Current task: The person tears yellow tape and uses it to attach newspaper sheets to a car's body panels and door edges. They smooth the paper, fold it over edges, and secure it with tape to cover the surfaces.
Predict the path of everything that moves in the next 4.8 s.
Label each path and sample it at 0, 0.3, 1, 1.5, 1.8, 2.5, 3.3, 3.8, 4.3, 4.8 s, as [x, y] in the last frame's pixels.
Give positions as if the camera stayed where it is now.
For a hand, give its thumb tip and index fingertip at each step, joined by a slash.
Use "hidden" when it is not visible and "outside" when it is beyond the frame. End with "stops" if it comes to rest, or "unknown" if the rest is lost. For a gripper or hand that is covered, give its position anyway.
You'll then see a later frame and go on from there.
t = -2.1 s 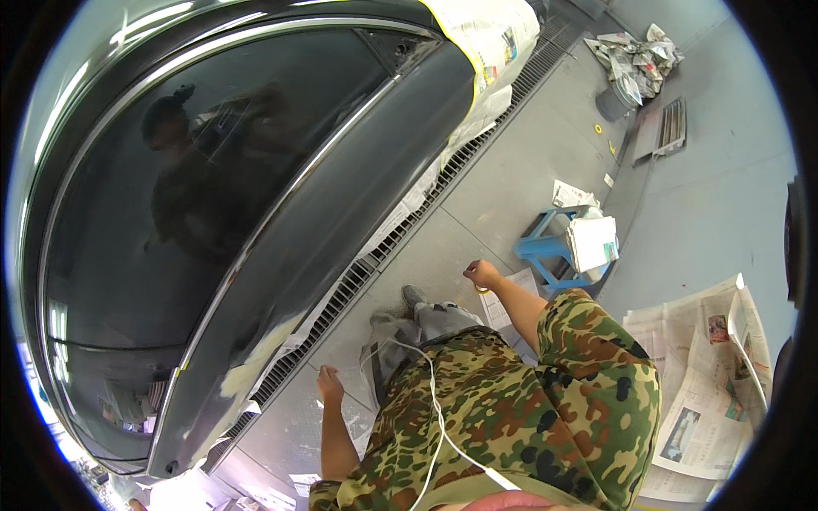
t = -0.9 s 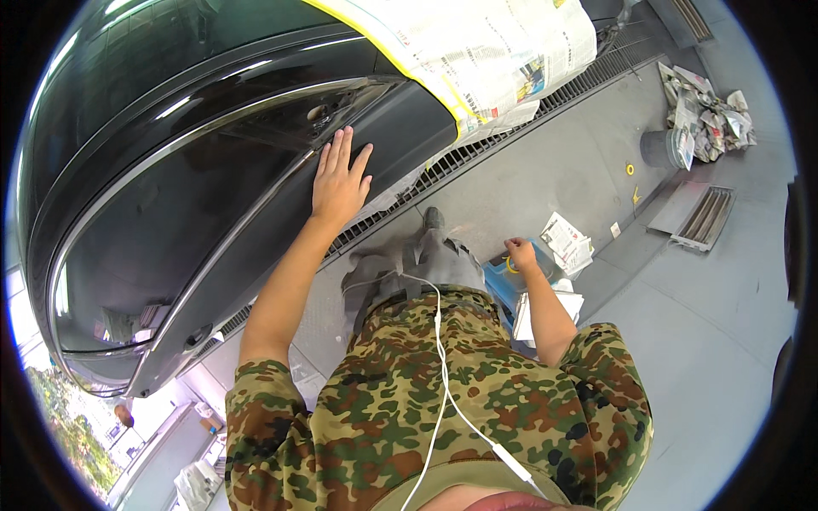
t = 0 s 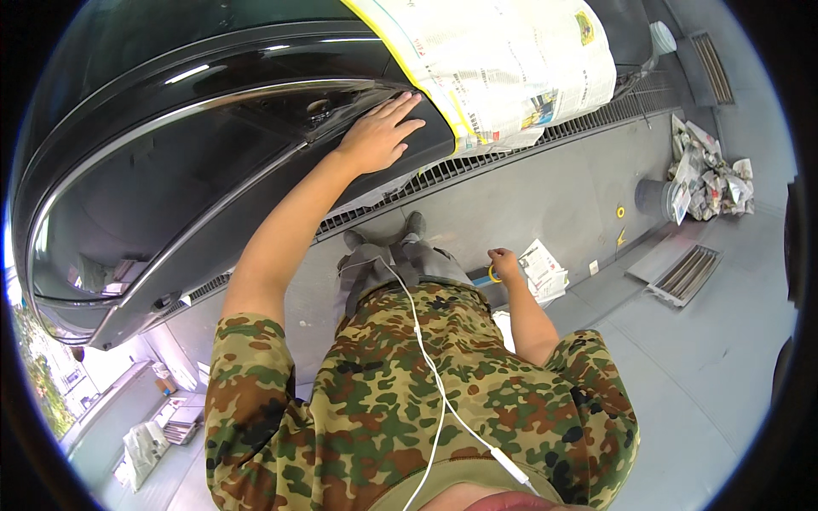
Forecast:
yellow tape roll: [493, 273] [495, 263] [495, 235] [434, 185] [235, 238] [260, 270] [503, 292] [479, 288] [473, 277] [462, 265]
black car door: [230, 194] [230, 194] [230, 194] [230, 194] [230, 194] [230, 194] [230, 194] [262, 190] [263, 224] [274, 286]
left hand: [402, 145]/[421, 120] [382, 155]/[396, 129] [308, 314]/[313, 331] [335, 278]/[342, 282] [436, 266]/[458, 276] [443, 286]/[452, 287] [208, 260]/[192, 264] [215, 285]/[200, 284] [233, 336]/[217, 336] [272, 387]/[261, 392]
right hand: [488, 250]/[490, 254] [489, 241]/[490, 244] [478, 217]/[483, 218] [420, 150]/[419, 153] [201, 202]/[199, 200] [225, 244]/[227, 242] [493, 266]/[497, 266] [466, 266]/[470, 264] [462, 252]/[465, 251] [452, 242]/[456, 240]

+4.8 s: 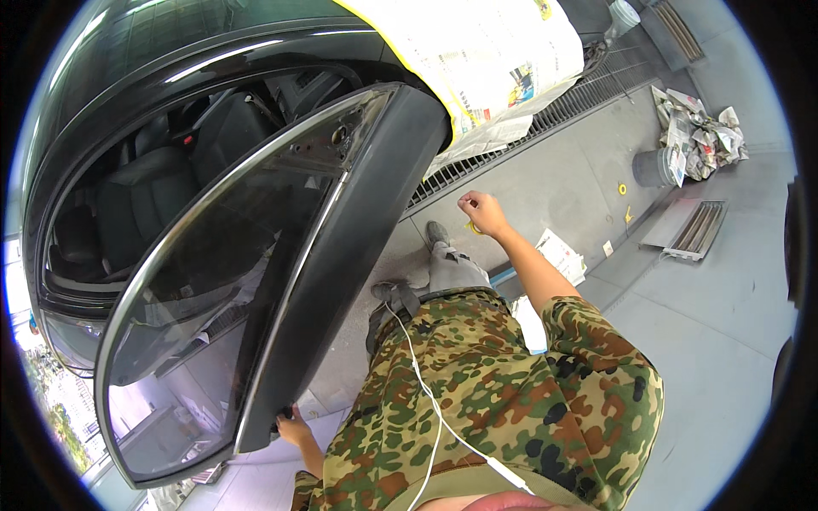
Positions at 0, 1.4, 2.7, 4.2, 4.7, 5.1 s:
yellow tape roll: [474, 226] [400, 149] hidden hidden hidden hidden
black car door: [284, 281] [268, 286] stops
left hand: [295, 405]/[283, 413] [297, 323]/[294, 328] [331, 126]/[327, 126] [343, 130]/[338, 125] stops
right hand: [460, 203]/[463, 203] [409, 152]/[402, 142] [367, 124]/[368, 120] [363, 128]/[372, 125] [361, 129]/[370, 124] [367, 127]/[369, 126]

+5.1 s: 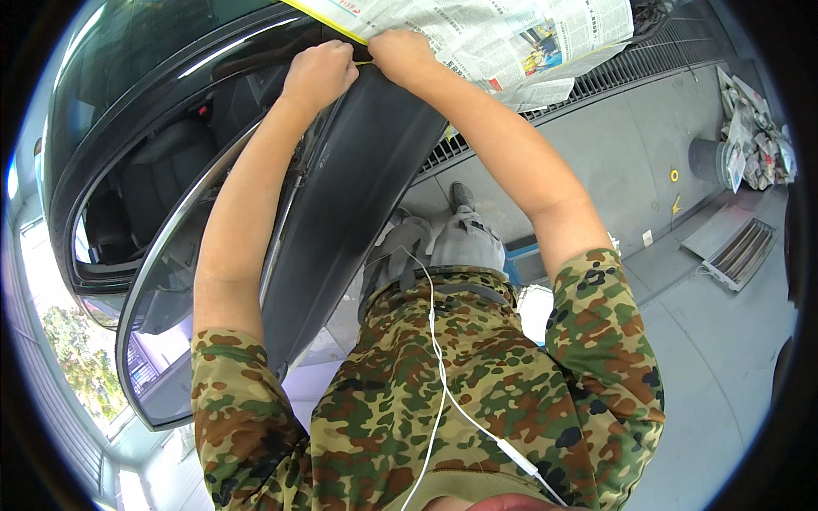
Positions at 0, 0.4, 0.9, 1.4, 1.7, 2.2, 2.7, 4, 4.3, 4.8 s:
short yellow tape strip: [363, 63] [365, 64] [359, 67] [355, 71] [355, 72] [357, 72] hidden hidden hidden [388, 67]
left hand: [350, 64]/[341, 64] [355, 68]/[349, 67] [346, 68]/[339, 69] [344, 76]/[337, 76] [348, 74]/[340, 72] [351, 74]/[335, 77] [349, 73]/[337, 68] [363, 69]/[357, 68] [369, 67]/[367, 65] [378, 67]/[370, 68]
right hand: [380, 56]/[383, 55] [380, 55]/[380, 53] [374, 61]/[375, 57] [374, 62]/[374, 61] [369, 61]/[363, 59] [370, 63]/[366, 61] [368, 64]/[368, 65] [379, 67]/[385, 68] [393, 66]/[392, 68] [427, 71]/[428, 69]

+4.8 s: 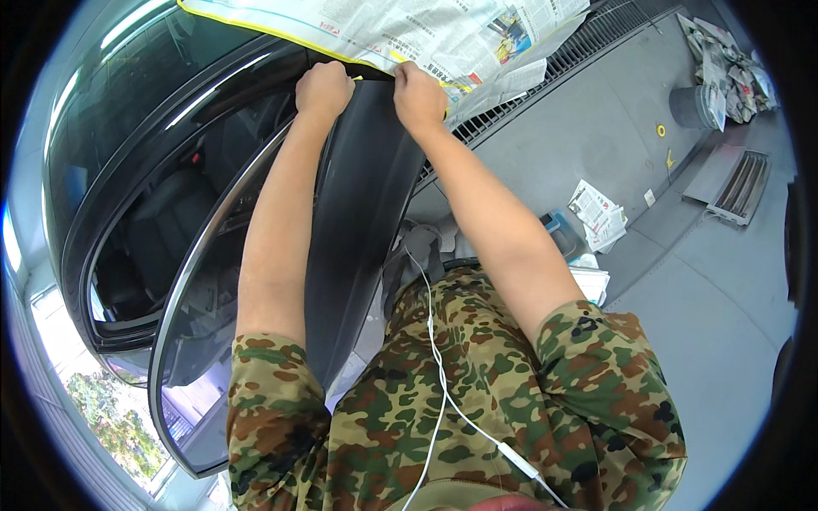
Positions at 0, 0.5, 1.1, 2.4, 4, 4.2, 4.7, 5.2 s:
short yellow tape strip: [357, 78] [344, 84] hidden [342, 83] [336, 86] [336, 85] hidden hidden
left hand: [346, 80]/[339, 82] [337, 86]/[331, 86] [337, 88]/[332, 86] [327, 86]/[321, 87] [332, 87]/[313, 82] [330, 86]/[310, 79] [331, 83]/[323, 84] [332, 83]/[328, 86]
right hand: [395, 74]/[396, 72] [350, 94]/[350, 81] [367, 92]/[365, 82] [359, 80]/[361, 77] [349, 81]/[354, 83] [348, 80]/[353, 82] [347, 82]/[349, 84] [353, 79]/[354, 83]

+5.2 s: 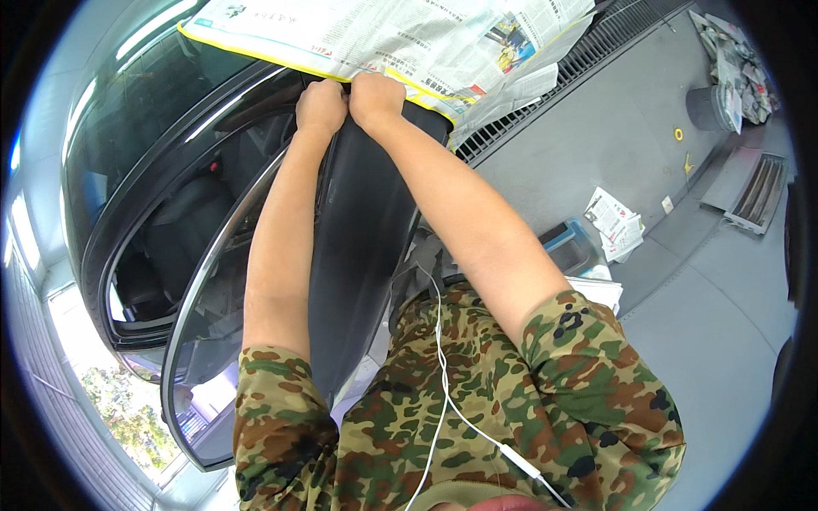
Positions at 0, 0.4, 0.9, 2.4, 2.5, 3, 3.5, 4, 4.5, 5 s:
yellow tape roll: hidden hidden [387, 137] hidden hidden [381, 110] [354, 103] hidden hidden hidden
short yellow tape strip: hidden hidden [361, 95] [347, 105] [347, 105] [346, 104] stops
left hand: [341, 95]/[337, 98] [353, 91]/[348, 95] [349, 95]/[345, 100] [339, 106]/[339, 104] [338, 106]/[340, 103] [327, 110]/[326, 98] [332, 101]/[328, 104] [333, 100]/[323, 110] [338, 103]/[324, 108] [338, 102]/[317, 108]
right hand: [361, 92]/[362, 95] [373, 92]/[378, 95] [368, 104]/[364, 101] [361, 100]/[362, 100] [362, 100]/[363, 99] [374, 86]/[367, 81] [348, 94]/[338, 85] [361, 95]/[360, 93] stops

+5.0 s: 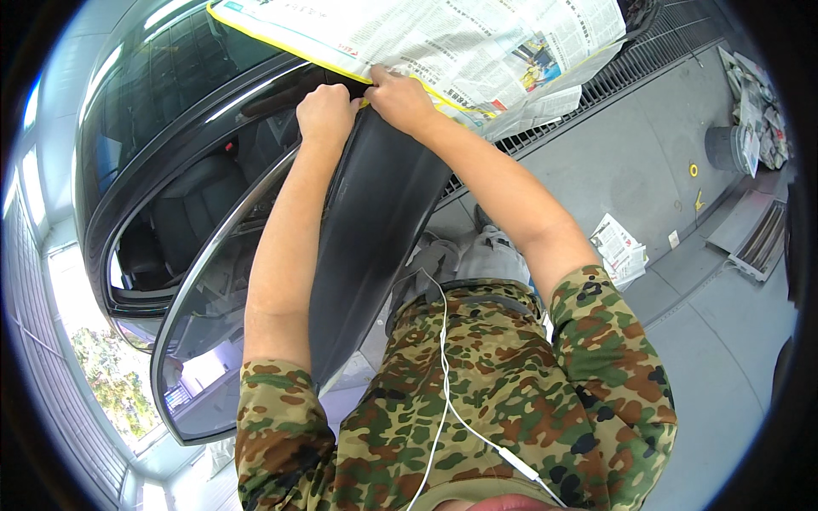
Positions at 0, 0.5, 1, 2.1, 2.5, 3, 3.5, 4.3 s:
short yellow tape strip: [363, 102] [365, 102] [371, 100] [395, 93] [404, 90] [385, 97] [375, 100] [372, 98]
left hand: [360, 102]/[338, 105] [358, 105]/[354, 102] [363, 99]/[359, 101] [395, 88]/[386, 91] [397, 90]/[387, 91] [376, 94]/[371, 98] [359, 108]/[354, 99] [364, 100]/[359, 103]
right hand: [375, 99]/[378, 98] [375, 97]/[378, 98] [379, 100]/[385, 95] [408, 88]/[416, 95] [433, 94]/[435, 92] [393, 95]/[397, 93] [395, 96]/[399, 95] [385, 96]/[389, 96]

